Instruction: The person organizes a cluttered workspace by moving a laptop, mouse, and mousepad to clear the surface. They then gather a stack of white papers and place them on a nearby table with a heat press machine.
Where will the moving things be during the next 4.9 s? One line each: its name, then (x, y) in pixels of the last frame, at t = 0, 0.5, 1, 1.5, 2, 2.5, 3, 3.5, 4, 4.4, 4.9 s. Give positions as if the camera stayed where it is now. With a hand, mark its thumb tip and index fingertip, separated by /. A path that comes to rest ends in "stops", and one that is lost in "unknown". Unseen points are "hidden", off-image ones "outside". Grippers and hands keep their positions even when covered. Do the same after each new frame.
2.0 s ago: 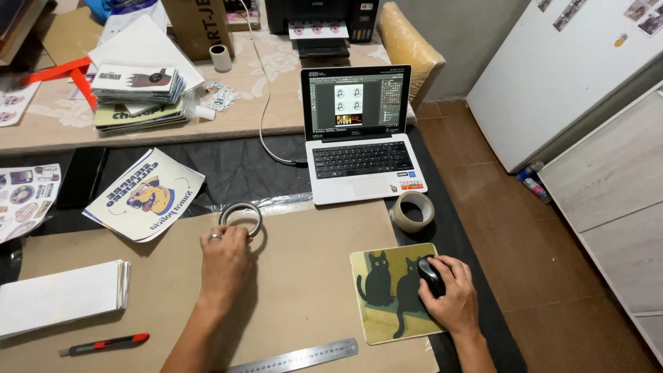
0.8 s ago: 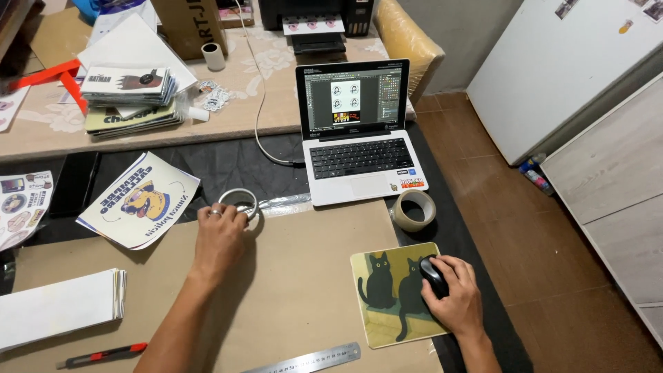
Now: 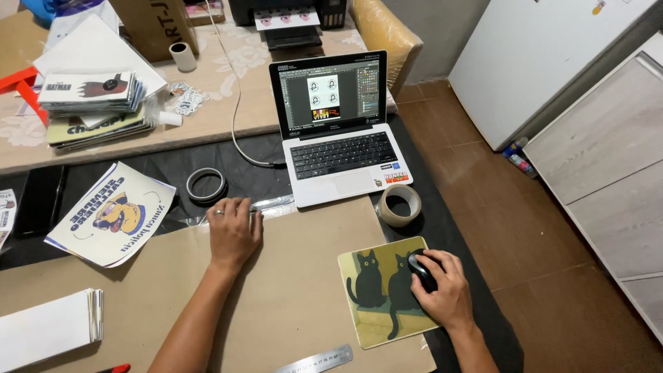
red and black utility knife: (112, 370) (112, 370) (112, 370) (112, 370) (112, 370) (112, 370) outside (148, 335) (210, 283) (219, 265) (205, 261)
left hand: (258, 212)/(249, 202) (257, 212)/(249, 207) (256, 212)/(248, 207) (255, 212)/(247, 208) (243, 222)/(248, 228) outside/(130, 355) outside/(75, 358) (146, 346)/(148, 327) (221, 243)/(229, 229) (239, 252)/(248, 221) (219, 244)/(244, 239)

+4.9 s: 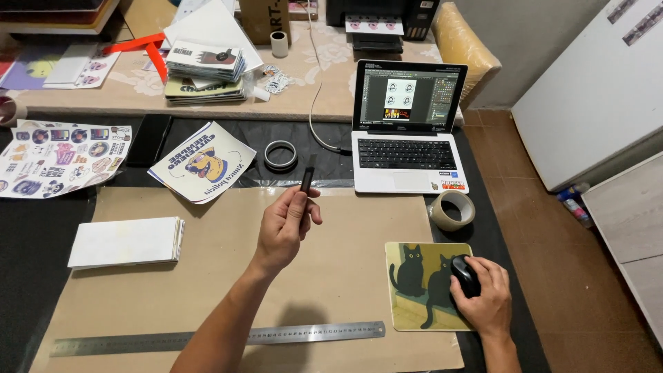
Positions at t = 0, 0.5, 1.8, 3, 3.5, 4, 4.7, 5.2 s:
red and black utility knife: (302, 197) (308, 197) (313, 193) (314, 188) (316, 191) (314, 189) stops
left hand: (302, 195)/(319, 197) (309, 198)/(324, 198) stops

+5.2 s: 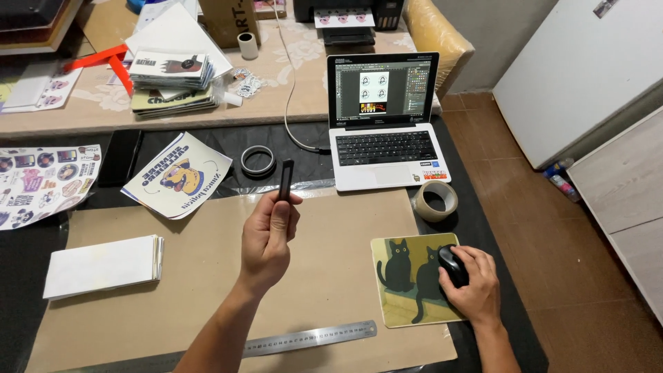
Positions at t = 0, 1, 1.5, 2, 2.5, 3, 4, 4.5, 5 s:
red and black utility knife: (284, 193) (229, 176) (232, 213) (232, 218) (255, 220) (252, 218) (235, 229) (247, 211) (247, 211)
left hand: (284, 204)/(300, 204) (233, 180)/(240, 183) (238, 218)/(234, 212) (230, 222)/(229, 218) (256, 225)/(253, 221) (252, 225)/(248, 221) (283, 220)/(275, 205) (334, 204)/(326, 192) (345, 191)/(334, 192)
right hand: (443, 269)/(452, 249) (442, 269)/(452, 249) (441, 270)/(451, 249) (441, 269)/(451, 249) (441, 270)/(451, 249) (441, 269)/(450, 248) (471, 261)/(476, 253) (475, 184)/(479, 176) (431, 72)/(429, 53)

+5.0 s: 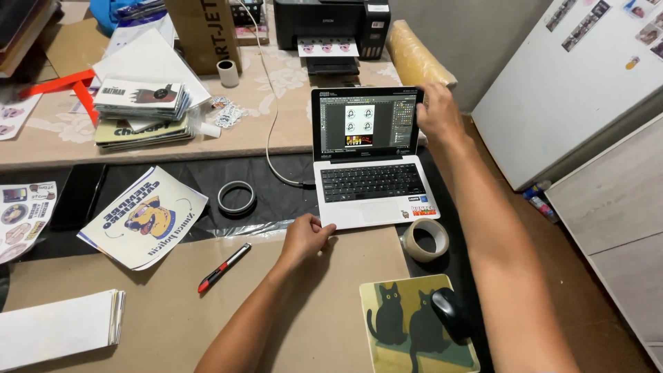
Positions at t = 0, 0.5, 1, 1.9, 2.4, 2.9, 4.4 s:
white laptop: (368, 163) (368, 161) (369, 161) (370, 150) (367, 109) (362, 104) (362, 98)
left hand: (332, 227)/(320, 227) (332, 228)/(323, 229) (334, 223)/(323, 226) (329, 216)/(324, 211) (332, 161)/(326, 158) (329, 150)/(323, 151) (406, 241)/(408, 237)
right hand: (419, 106)/(416, 86) (382, 102)/(378, 84) (402, 125)/(401, 93) (429, 203)/(430, 191) (419, 155)/(421, 145) (411, 143)/(414, 136) (435, 220)/(438, 199)

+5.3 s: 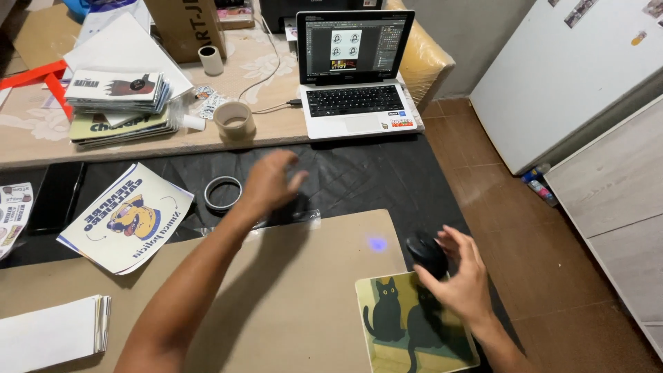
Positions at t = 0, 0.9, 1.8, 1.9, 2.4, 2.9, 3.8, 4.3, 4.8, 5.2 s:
thin black and silver tape roll: (223, 194) (223, 194) (264, 96) (259, 92) (270, 87) (270, 97) stops
red and black utility knife: (205, 270) (205, 270) (205, 270) (205, 270) (205, 270) (205, 270) (195, 288) (176, 258) (175, 262) (261, 286)
black computer mouse: (427, 255) (283, 118) (287, 122) stops
sheets printed with a cartoon dog: (127, 218) (127, 218) (127, 218) (127, 218) (127, 218) (127, 218) (127, 218) (132, 220) (98, 162) (178, 76)
left hand: (305, 173)/(296, 161) (243, 305)/(239, 290) (268, 113)/(264, 113) (261, 100)/(261, 105) (259, 95)/(266, 97) (253, 162)/(252, 158) (180, 299)/(183, 283) (106, 242)/(58, 256) (76, 178)/(59, 169) (155, 85)/(159, 94)
right hand: (419, 268)/(445, 227) (271, 130)/(287, 96) (340, 272)/(342, 240) (340, 270)/(343, 240) (340, 270)/(345, 244) (343, 269)/(343, 241) (307, 250)/(305, 236) (302, 289)/(294, 268) (173, 307)/(171, 289) (263, 301)/(255, 289)

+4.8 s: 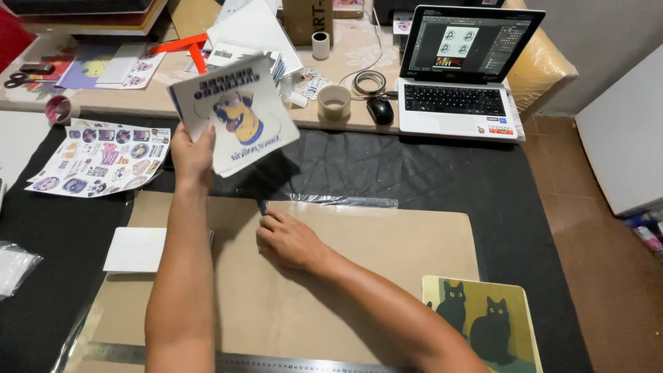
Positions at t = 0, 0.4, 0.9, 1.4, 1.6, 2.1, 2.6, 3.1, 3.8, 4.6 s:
red and black utility knife: (264, 214) (337, 252) (541, 313) (538, 324) (532, 280) (473, 207) (440, 220) (389, 113) (391, 55) (391, 55)
sheets printed with a cartoon dog: (236, 114) (302, 52) (313, 64) stops
green mousepad with black cats: (480, 326) (480, 326) (478, 331) (473, 331) (460, 287) (353, 65) (363, 67) stops
left hand: (216, 125)/(205, 116) (280, 58)/(279, 67) (368, 230)/(365, 223) (435, 307)/(435, 289) (423, 290)/(415, 259) (326, 83)/(318, 75) (391, 107)/(384, 101) (403, 108)/(397, 115) (305, 245)/(300, 232) (155, 299)/(141, 234)
right hand: (260, 250)/(261, 235) (339, 264)/(334, 252) (511, 314)/(547, 303) (513, 319)/(523, 331) (505, 276)/(513, 279) (473, 215)/(461, 205) (433, 225)/(437, 211) (397, 215)/(425, 184) (491, 315)/(512, 283) (539, 359)/(565, 352)

